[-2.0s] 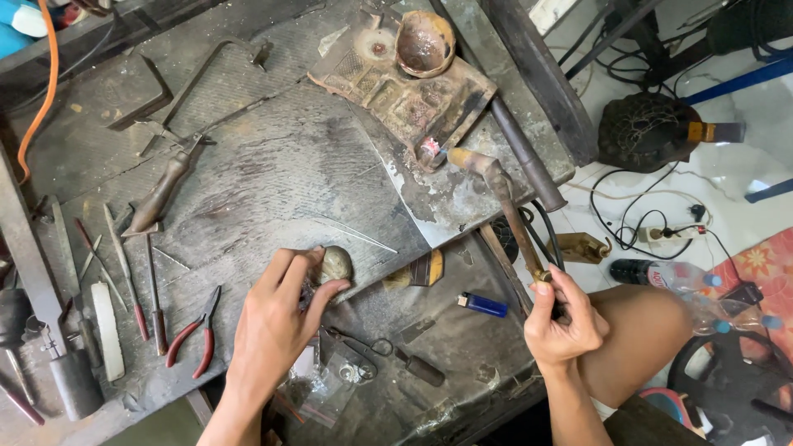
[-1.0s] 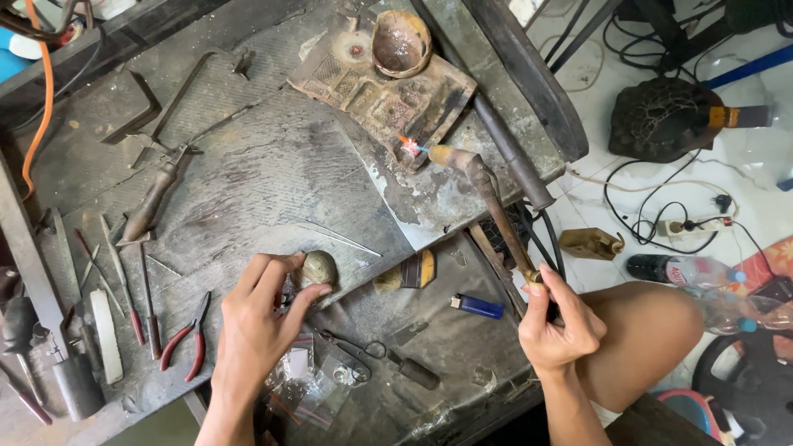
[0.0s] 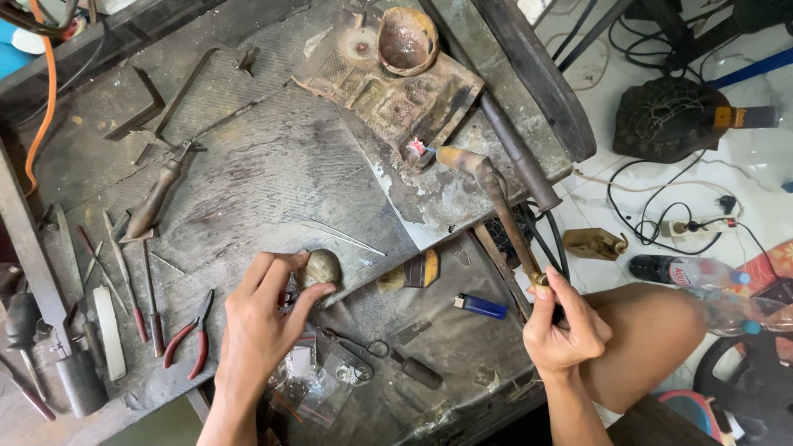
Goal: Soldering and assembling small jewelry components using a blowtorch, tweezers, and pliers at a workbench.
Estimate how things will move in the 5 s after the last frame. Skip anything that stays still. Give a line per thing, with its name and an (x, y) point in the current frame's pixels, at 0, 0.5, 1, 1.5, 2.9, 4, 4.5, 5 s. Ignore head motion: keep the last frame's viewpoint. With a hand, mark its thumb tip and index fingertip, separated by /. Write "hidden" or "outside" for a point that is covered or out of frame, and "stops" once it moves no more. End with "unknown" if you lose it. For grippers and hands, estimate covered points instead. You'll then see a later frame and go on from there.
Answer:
gas blowtorch: (507, 219) (506, 219) (509, 219) (507, 219) (511, 221) (477, 11) (493, 12) (493, 12)
metal tweezers: (346, 237) (346, 237) (346, 237) (346, 237) (346, 237) (346, 237) (364, 216) (450, 196)
right hand: (547, 283)/(554, 272) (546, 283)/(552, 272) (550, 288)/(555, 274) (545, 284)/(552, 273) (542, 277)/(556, 289) (447, 62)/(449, 59) (381, 242)/(375, 226) (441, 192)/(449, 188)

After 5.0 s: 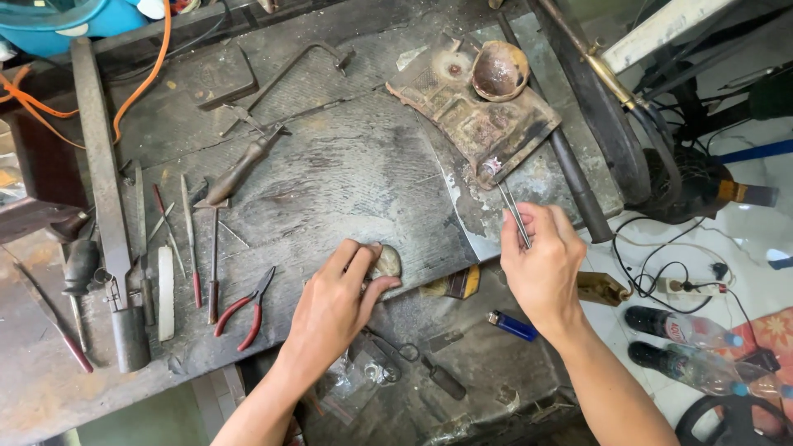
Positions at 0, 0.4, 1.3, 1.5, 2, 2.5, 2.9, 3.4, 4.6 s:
metal tweezers: (515, 217) (515, 204) (522, 195) (516, 188) (486, 166) (498, 156) (493, 161) (513, 181) (508, 182)
small silver ring: (492, 165) (496, 163) (496, 162) (485, 154) (469, 150) (481, 139) stops
right hand: (507, 212)/(517, 210) (510, 203)/(516, 202) (519, 191)/(521, 193) (510, 181)/(510, 182) (489, 177)/(492, 177) (503, 164)/(505, 169) (498, 173)/(499, 174) (503, 174)/(511, 168) (502, 177)/(506, 175)

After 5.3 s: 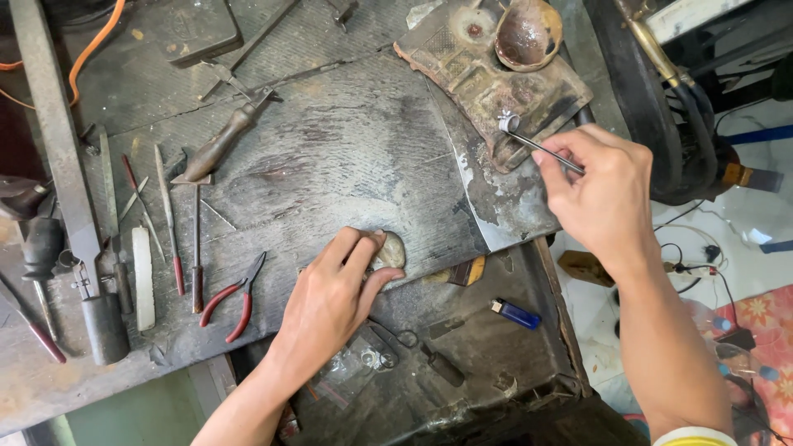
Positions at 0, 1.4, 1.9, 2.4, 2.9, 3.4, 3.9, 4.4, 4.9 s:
metal tweezers: (548, 152) (529, 176) (562, 171) (560, 164) (531, 173) (532, 168) (529, 167) (511, 176) (501, 193)
small silver ring: (509, 123) (518, 136) (523, 136) (521, 134) (515, 143) (506, 146) (512, 145) stops
left hand: (399, 272)/(377, 251) (400, 273)/(383, 248) (399, 273)/(381, 246) (398, 274)/(381, 247) (399, 301)/(390, 259) (365, 390)/(356, 358) (380, 385)/(375, 356) (394, 396)/(393, 369) (395, 393)/(395, 365)
right hand: (541, 151)/(545, 149) (525, 173)/(531, 180) (557, 171)/(565, 166) (553, 159)/(558, 157) (528, 175)/(533, 186) (539, 175)/(544, 175) (534, 174)/(535, 176) (507, 183)/(513, 191) (505, 189)/(501, 177)

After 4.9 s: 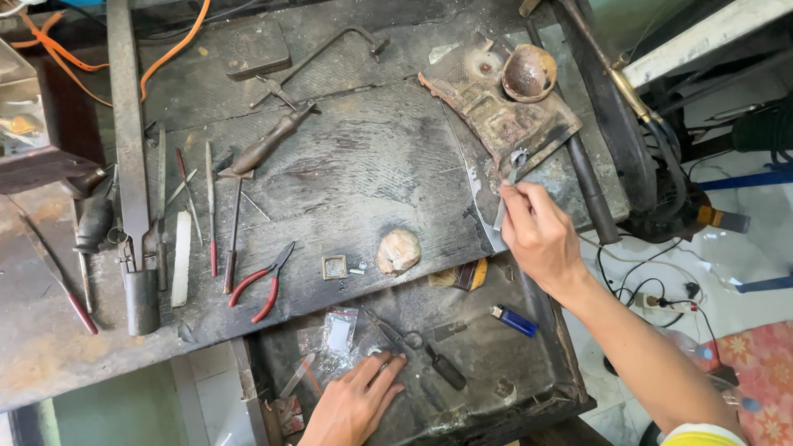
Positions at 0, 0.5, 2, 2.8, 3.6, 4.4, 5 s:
metal tweezers: (506, 199) (567, 184) (497, 188) (550, 206) (575, 176) (559, 148) (549, 146)
left hand: (402, 386)/(402, 359) (404, 386)/(403, 360) (405, 391)/(403, 366) (403, 388)/(402, 366) (409, 382)/(407, 369) (412, 385)/(413, 374) (412, 386)/(411, 375)
right hand: (509, 196)/(506, 185) (551, 175)/(557, 174) (511, 188)/(498, 200) (543, 196)/(551, 199) (585, 180)/(580, 174) (566, 145)/(560, 147) (553, 142)/(549, 144)

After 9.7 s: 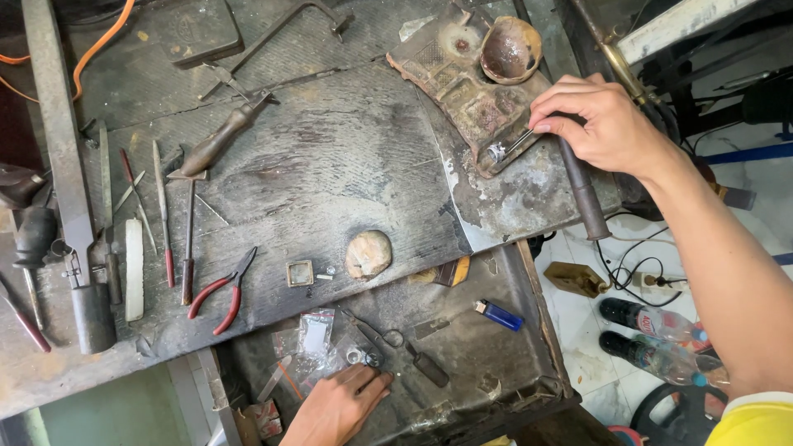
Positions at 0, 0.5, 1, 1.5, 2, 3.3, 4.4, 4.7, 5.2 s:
metal tweezers: (524, 136) (524, 133) (523, 134) (523, 135) (530, 139) (413, 233) stops
small square metal tray: (299, 273) (299, 273) (299, 273) (299, 273) (299, 273) (299, 273) (293, 282) (266, 293) (280, 287)
dark metal snips: (398, 343) (398, 343) (398, 343) (398, 343) (398, 343) (398, 343) (377, 343) (376, 360) (392, 361)
left hand: (388, 390)/(388, 375) (387, 391)/(387, 376) (388, 392)/(388, 377) (386, 393)/(386, 376) (385, 392)/(385, 376) (230, 289)/(217, 271) (288, 301)/(279, 257) (255, 312)/(247, 261) (279, 247)/(272, 257)
right hand: (533, 124)/(533, 129) (536, 127)/(531, 128) (534, 122)/(532, 123) (531, 126)/(529, 128) (543, 127)/(540, 125) (412, 264)/(417, 266) (383, 358)/(379, 328) (386, 372)/(372, 362) (399, 369)/(382, 351)

